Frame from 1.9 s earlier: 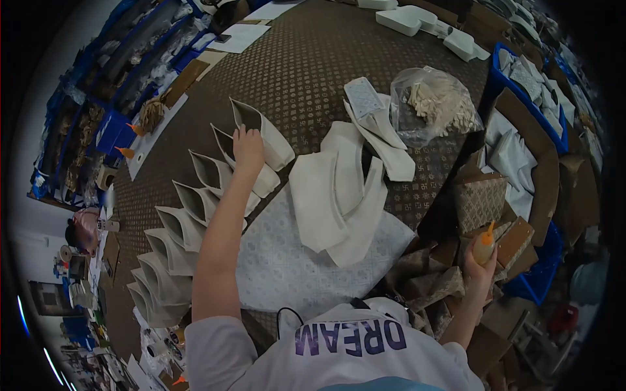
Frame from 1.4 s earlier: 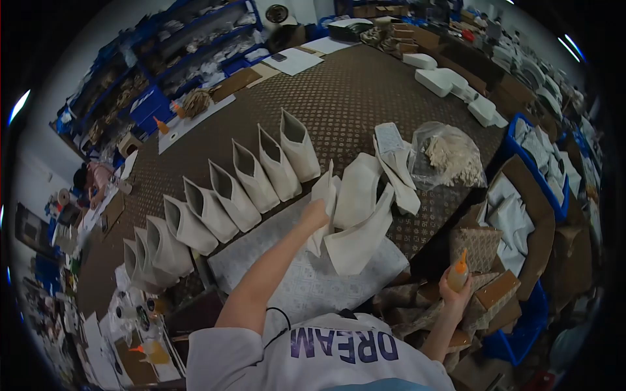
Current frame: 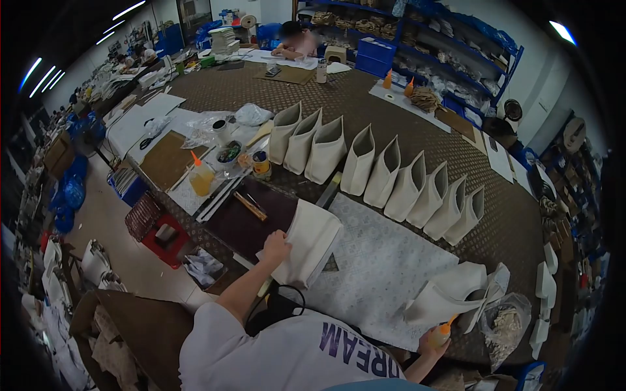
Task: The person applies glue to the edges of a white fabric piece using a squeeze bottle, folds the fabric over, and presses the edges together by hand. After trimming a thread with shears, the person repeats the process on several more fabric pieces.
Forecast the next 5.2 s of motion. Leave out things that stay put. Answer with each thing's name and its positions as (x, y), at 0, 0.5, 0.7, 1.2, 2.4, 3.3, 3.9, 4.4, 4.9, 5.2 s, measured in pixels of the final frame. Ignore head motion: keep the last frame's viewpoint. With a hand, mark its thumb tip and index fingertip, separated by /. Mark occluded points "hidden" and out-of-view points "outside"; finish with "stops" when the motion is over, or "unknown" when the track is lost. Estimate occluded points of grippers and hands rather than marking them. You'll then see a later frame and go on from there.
glue squeeze bottle with orange nozzle: (440, 335) (417, 290) (394, 229) (341, 166) (366, 186) (348, 178) (356, 187) (355, 217) (341, 234) (359, 190)
white fabric pouch: (308, 242) (317, 240) (320, 229) (290, 216) (294, 216) (280, 230) (281, 230) (283, 225) stops
left hand: (291, 247)/(283, 237) (316, 219)/(322, 230) (293, 204)/(310, 214) (250, 205)/(272, 207) (265, 219)/(280, 215) (276, 240)/(286, 245) (276, 235)/(290, 243) (278, 228)/(296, 235) (273, 223)/(293, 227) (269, 227)/(286, 233)
right hand: (455, 332)/(447, 325) (437, 289)/(429, 282) (412, 226)/(406, 221) (329, 171)/(342, 159) (378, 181)/(374, 176) (336, 174)/(372, 165) (346, 181)/(379, 176) (348, 206)/(377, 207) (332, 226)/(358, 224) (351, 182)/(381, 182)

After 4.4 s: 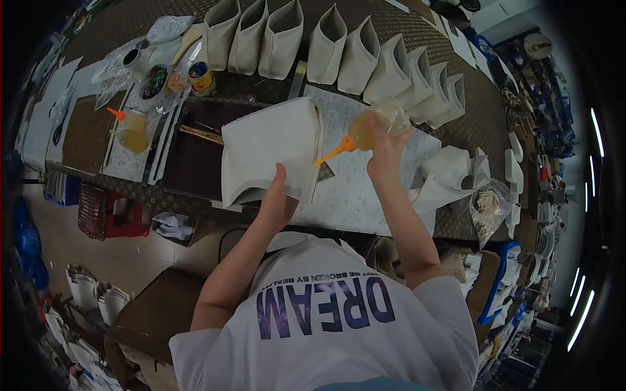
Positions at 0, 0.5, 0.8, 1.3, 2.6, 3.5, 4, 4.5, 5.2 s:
glue squeeze bottle with orange nozzle: (377, 126) (369, 153) (375, 92) (368, 116) (380, 57) (387, 127) (393, 129) (387, 61) (379, 114)
white fabric pouch: (272, 152) (270, 149) (268, 151) (264, 148) (284, 172) (288, 157) (291, 156) (287, 168) (288, 156)
left hand: (277, 163)/(296, 161) (270, 159)/(292, 153) (264, 166)/(284, 163) (261, 159)/(283, 154) (288, 121)/(290, 114) (287, 101)/(287, 98) (291, 102)/(292, 99) (291, 112)/(292, 109) (286, 98)/(285, 95)
right hand: (371, 116)/(396, 111) (363, 149)/(381, 135) (370, 84)/(397, 80) (365, 107)/(388, 101) (373, 50)/(405, 41) (373, 125)/(414, 101) (381, 129)/(420, 106) (379, 57)/(405, 46) (365, 113)/(404, 85)

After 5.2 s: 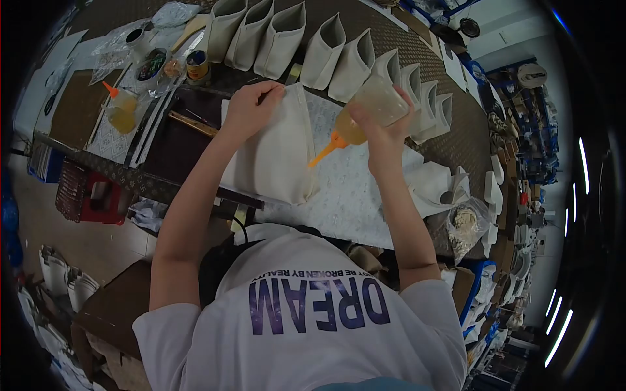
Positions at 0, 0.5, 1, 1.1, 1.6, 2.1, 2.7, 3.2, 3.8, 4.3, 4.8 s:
glue squeeze bottle with orange nozzle: (369, 112) (376, 127) (385, 76) (372, 98) (375, 100) (422, 163) (427, 162) (420, 110) (385, 95) (388, 122) (377, 164)
white fabric pouch: (274, 148) (282, 152) (286, 163) (284, 162) (287, 158) (279, 142) (295, 123) (287, 139) (286, 146) (286, 151) (290, 150)
left hand: (280, 91)/(280, 89) (292, 98)/(290, 97) (299, 110)/(298, 108) (298, 109)/(296, 107) (301, 105)/(299, 103) (252, 163)/(240, 152) (247, 107)/(269, 102) (279, 150)/(292, 147) unknown
right hand: (356, 108)/(396, 89) (363, 123)/(391, 99) (365, 81)/(407, 52) (356, 101)/(393, 65) (362, 100)/(392, 74) (438, 156)/(428, 149) (441, 161)/(434, 154) (418, 102)/(441, 104) (371, 91)/(409, 83) (387, 110)/(404, 118) (378, 156)/(395, 155)

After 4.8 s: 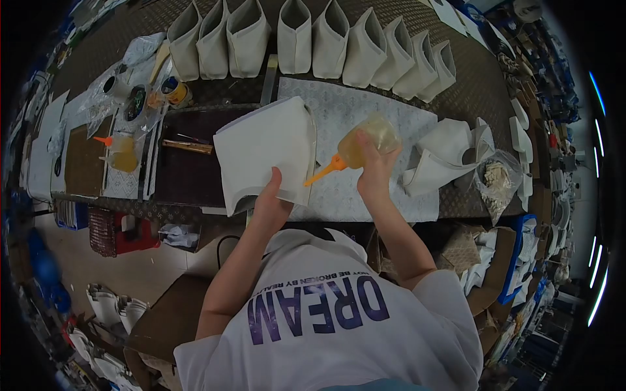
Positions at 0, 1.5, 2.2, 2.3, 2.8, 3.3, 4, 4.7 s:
glue squeeze bottle with orange nozzle: (366, 143) (352, 159) (367, 51) (353, 45) (333, 44) (325, 63) (349, 155) (338, 64)
white fabric pouch: (267, 153) (262, 152) (256, 163) (257, 174) (259, 186) (259, 184) (253, 158) (255, 180)
left hand: (273, 166)/(292, 163) (262, 162)/(281, 156) (235, 116)/(236, 111) (248, 124)/(248, 119) (257, 134)/(259, 127) (255, 129)/(258, 122) (240, 105)/(245, 101) (246, 127)/(249, 131)
right hand: (361, 135)/(387, 127) (346, 153)/(374, 134) (370, 38)/(377, 26) (341, 36)/(369, 19) (312, 43)/(362, 17) (303, 64)/(354, 25) (320, 159)/(385, 126) (330, 55)/(352, 41)

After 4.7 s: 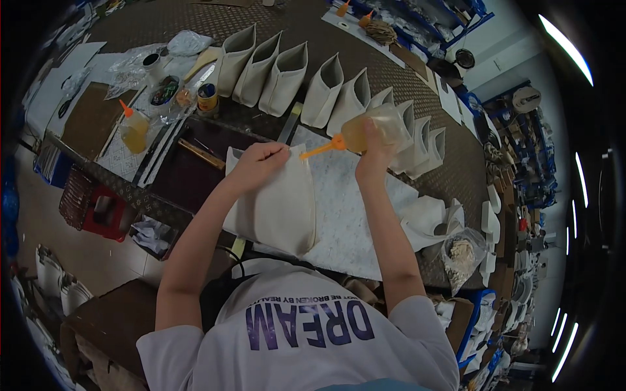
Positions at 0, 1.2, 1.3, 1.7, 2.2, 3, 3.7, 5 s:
glue squeeze bottle with orange nozzle: (371, 131) (358, 190) (360, 190) (387, 151) (366, 135) (374, 244) (402, 297) (419, 299)
white fabric pouch: (277, 200) (267, 182) (270, 184) (278, 195) (277, 195) (269, 137) (437, 180) (441, 165)
left hand: (287, 155)/(285, 159) (269, 138)/(271, 137) (272, 140)/(273, 139) (291, 151)/(289, 149) (290, 151)/(288, 150) (288, 143)/(285, 142) (488, 159)/(482, 162) (431, 208)/(434, 206)
right hand: (369, 123)/(385, 117) (335, 198)/(381, 167) (334, 197)/(380, 168) (388, 146)/(392, 131) (348, 146)/(382, 108) (388, 239)/(378, 232) (412, 301)/(408, 293) (428, 297)/(420, 291)

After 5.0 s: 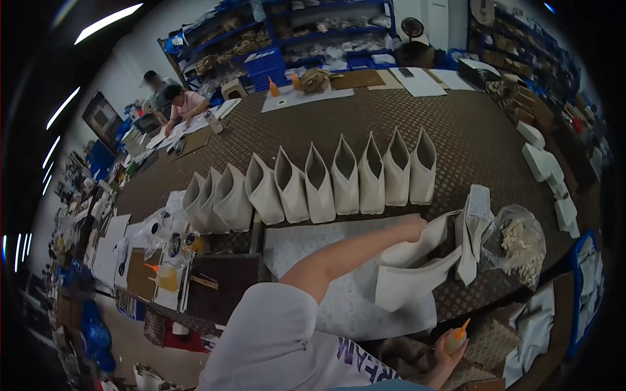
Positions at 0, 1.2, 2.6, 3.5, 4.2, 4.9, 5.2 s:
glue squeeze bottle with orange nozzle: (455, 340) (342, 288) (213, 233) (236, 235) (250, 278) (260, 245) (231, 255)
white fabric pouch: (418, 243) (252, 284) (223, 291) stops
left hand: (413, 236)/(419, 229) (231, 297)/(232, 295) (204, 303)/(218, 299) (214, 303)/(229, 300) (213, 297)/(232, 294) (206, 302)/(223, 300) (207, 301)/(223, 299)
right hand: (466, 333)/(455, 330) (351, 277)/(341, 277) (202, 236)/(223, 208) (225, 235)/(248, 215) (238, 274)/(264, 258) (248, 241)/(274, 231) (223, 253)/(243, 239)

